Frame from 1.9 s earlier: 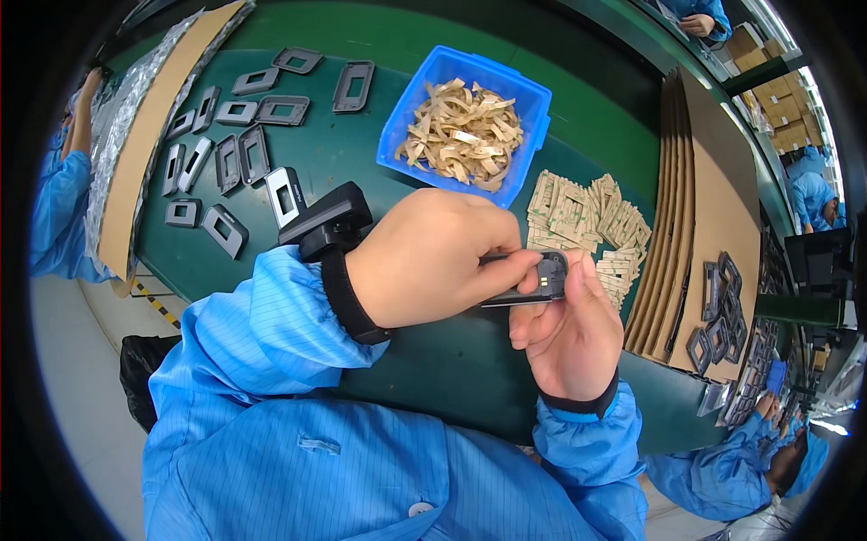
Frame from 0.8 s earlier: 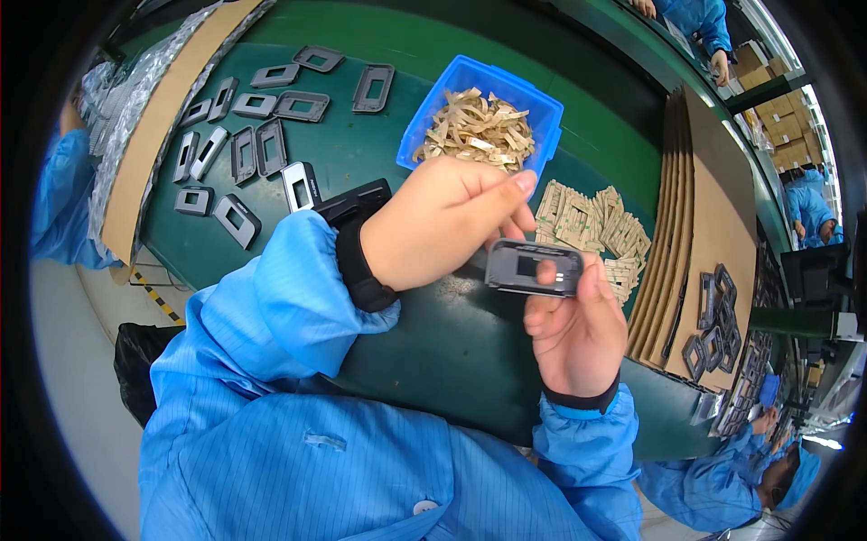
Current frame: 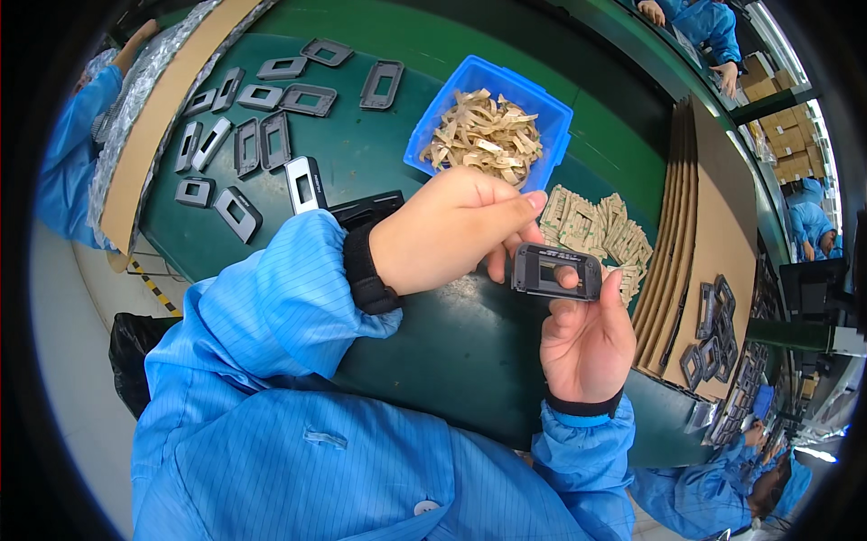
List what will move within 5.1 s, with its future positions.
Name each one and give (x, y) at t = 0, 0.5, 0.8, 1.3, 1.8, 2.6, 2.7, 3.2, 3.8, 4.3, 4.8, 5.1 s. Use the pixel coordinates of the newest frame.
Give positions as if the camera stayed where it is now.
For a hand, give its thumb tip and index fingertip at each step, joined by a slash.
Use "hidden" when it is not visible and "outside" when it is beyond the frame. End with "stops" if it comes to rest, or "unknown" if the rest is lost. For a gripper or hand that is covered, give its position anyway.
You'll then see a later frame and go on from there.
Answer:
dark plastic casing with window: (557, 273) (560, 271) (563, 324) (554, 366) (551, 369) (732, 309) (736, 295) stops
silver and dark plastic casing with window: (305, 187) (305, 187) (305, 187) (305, 187) (305, 187) (305, 187) (305, 187) (299, 174) (398, 241) (500, 309) stops
black adhesive frame sticker: hidden hidden hidden hidden hidden hidden hidden hidden hidden (553, 243) (552, 245) (589, 233)
left hand: (546, 201)/(538, 251) (531, 252)/(551, 243) (542, 294)/(553, 295) (548, 324)/(562, 322) (552, 323)/(560, 328) (538, 284)/(540, 281) (509, 299)/(503, 286) (312, 218)/(306, 170) (400, 295)/(429, 280) (531, 286)/(564, 249) (539, 234)/(543, 231) (540, 247)/(543, 247)
right hand: (620, 274)/(591, 263) (587, 271)/(601, 259) (616, 336)/(611, 314) (605, 388)/(606, 355) (607, 382)/(597, 352) (750, 318)/(744, 323) (760, 327)/(753, 332) (634, 262)/(637, 252) (564, 240)/(565, 233) (561, 245)/(570, 234) (565, 252)/(573, 238) (604, 245)/(603, 234)

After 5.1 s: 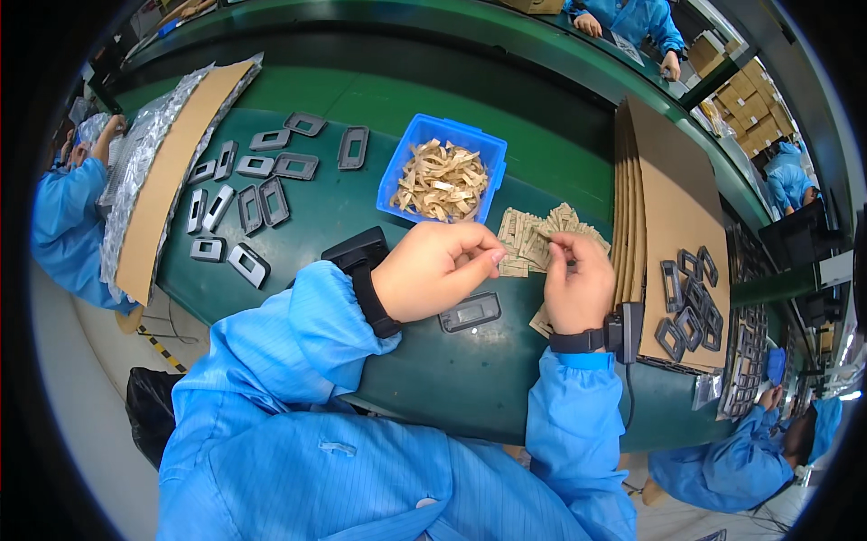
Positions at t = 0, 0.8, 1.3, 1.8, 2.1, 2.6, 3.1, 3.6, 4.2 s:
black adhesive frame sticker: (545, 241) (501, 276) (507, 276) (513, 276) (524, 257) (524, 262) (523, 278) (585, 258) (476, 301)
left hand: (496, 257)/(501, 258) (494, 262)/(500, 240) (494, 274)/(493, 265) (489, 265)/(487, 256) (498, 278)/(503, 268) (484, 262)/(494, 256) (480, 269)/(498, 263) (435, 181)/(444, 174) (470, 334)/(475, 285)
right hand: (560, 249)/(556, 239) (517, 270)/(513, 268) (515, 277)/(510, 276) (531, 265)/(524, 263) (521, 272)/(539, 247) (528, 277)/(539, 244) (512, 279)/(517, 266) (566, 260)/(579, 248) (475, 314)/(479, 299)

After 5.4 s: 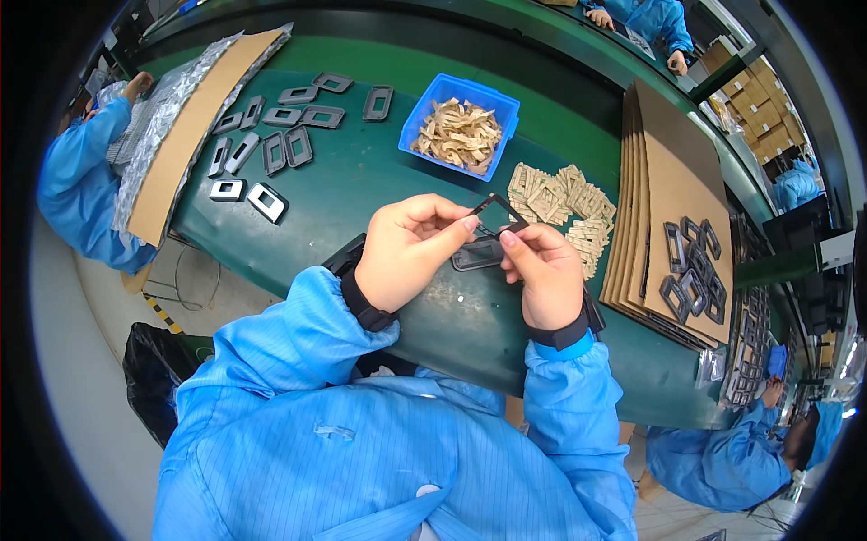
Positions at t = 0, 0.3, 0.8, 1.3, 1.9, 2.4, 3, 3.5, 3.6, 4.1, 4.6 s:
silver and dark plastic casing with window: (481, 253) (481, 253) (481, 253) (481, 253) (481, 253) (464, 273) (465, 271) (466, 271) (466, 273) (473, 278) (470, 295)
black adhesive frame sticker: (496, 218) (509, 206) (521, 263) (517, 273) (514, 271) (502, 284) (485, 288) (483, 287) (483, 288) (484, 288) (472, 299)
tan backing paper scrap: hidden hidden (446, 247) (457, 246) (466, 122) hidden hidden hidden hidden hidden hidden
left hand: (468, 227)/(471, 218) (470, 265)/(477, 201) (439, 272)/(454, 225) (444, 247)/(449, 239) (460, 134)/(466, 126) (467, 306)/(480, 252) (455, 311)/(471, 274) (459, 311)/(468, 282) (457, 311)/(471, 281) (454, 305)/(469, 294) (457, 346)/(460, 327)
right hand: (504, 235)/(505, 235) (525, 223)/(524, 225) (537, 281)/(538, 284) (528, 289)/(532, 294) (525, 289)/(529, 294) (516, 291)/(521, 301) (503, 289)/(509, 304) (500, 292)/(508, 306) (499, 293)/(508, 305) (495, 296)/(507, 305) (509, 280)/(522, 296)

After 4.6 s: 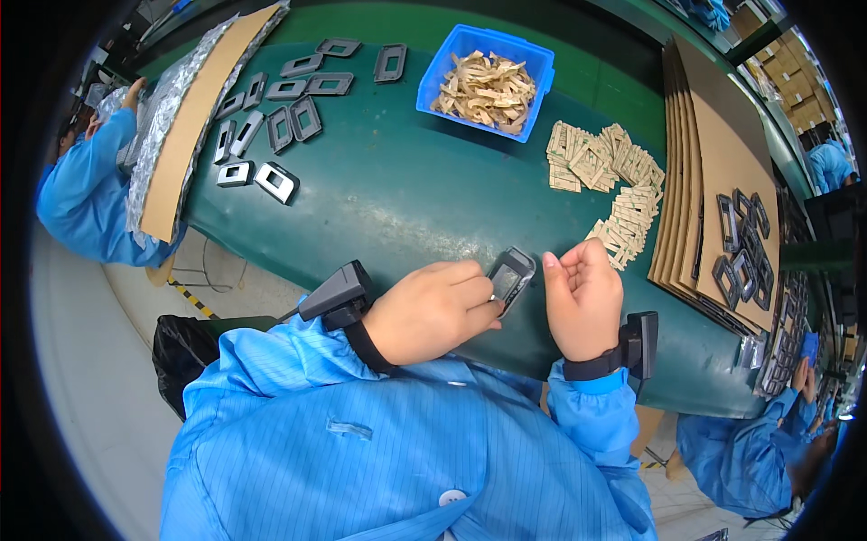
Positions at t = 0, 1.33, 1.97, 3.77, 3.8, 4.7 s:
silver and dark plastic casing with window: (507, 283) (504, 292) (581, 158) (557, 137) (557, 140) (574, 168)
black adhesive frame sticker: (509, 277) (508, 288) (585, 163) (564, 149) (563, 151) (583, 186)
left hand: (493, 330)/(495, 310) (501, 268)/(510, 257) (568, 133)/(569, 127) (485, 78)/(483, 72) (470, 64)/(469, 58) (553, 190)/(579, 158)
right hand: (550, 255)/(564, 274) (524, 280)/(533, 264) (591, 154)/(591, 129) (571, 178)/(586, 149) (577, 175)/(588, 148) (581, 190)/(588, 180)

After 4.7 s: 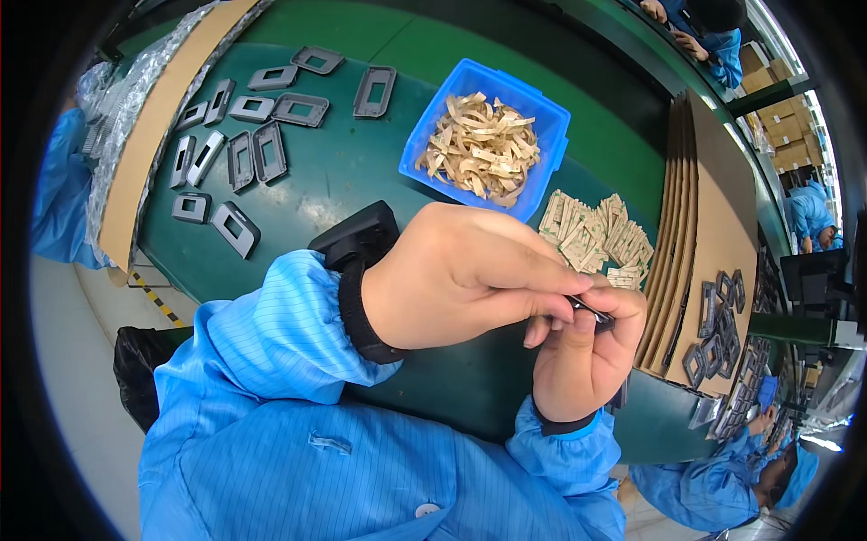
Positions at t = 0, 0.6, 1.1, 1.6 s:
silver and dark plastic casing with window: (583, 308) (580, 309) (559, 297) (536, 302)
black adhesive frame sticker: (583, 308) (569, 302) (559, 297) (536, 302)
left hand: (549, 308)/(586, 282) (544, 296)/(582, 279) (534, 266)/(564, 257) (542, 288)/(522, 275)
right hand: (578, 308)/(588, 296) (582, 311)/(586, 298) (615, 281)/(589, 269) (581, 291)/(566, 269)

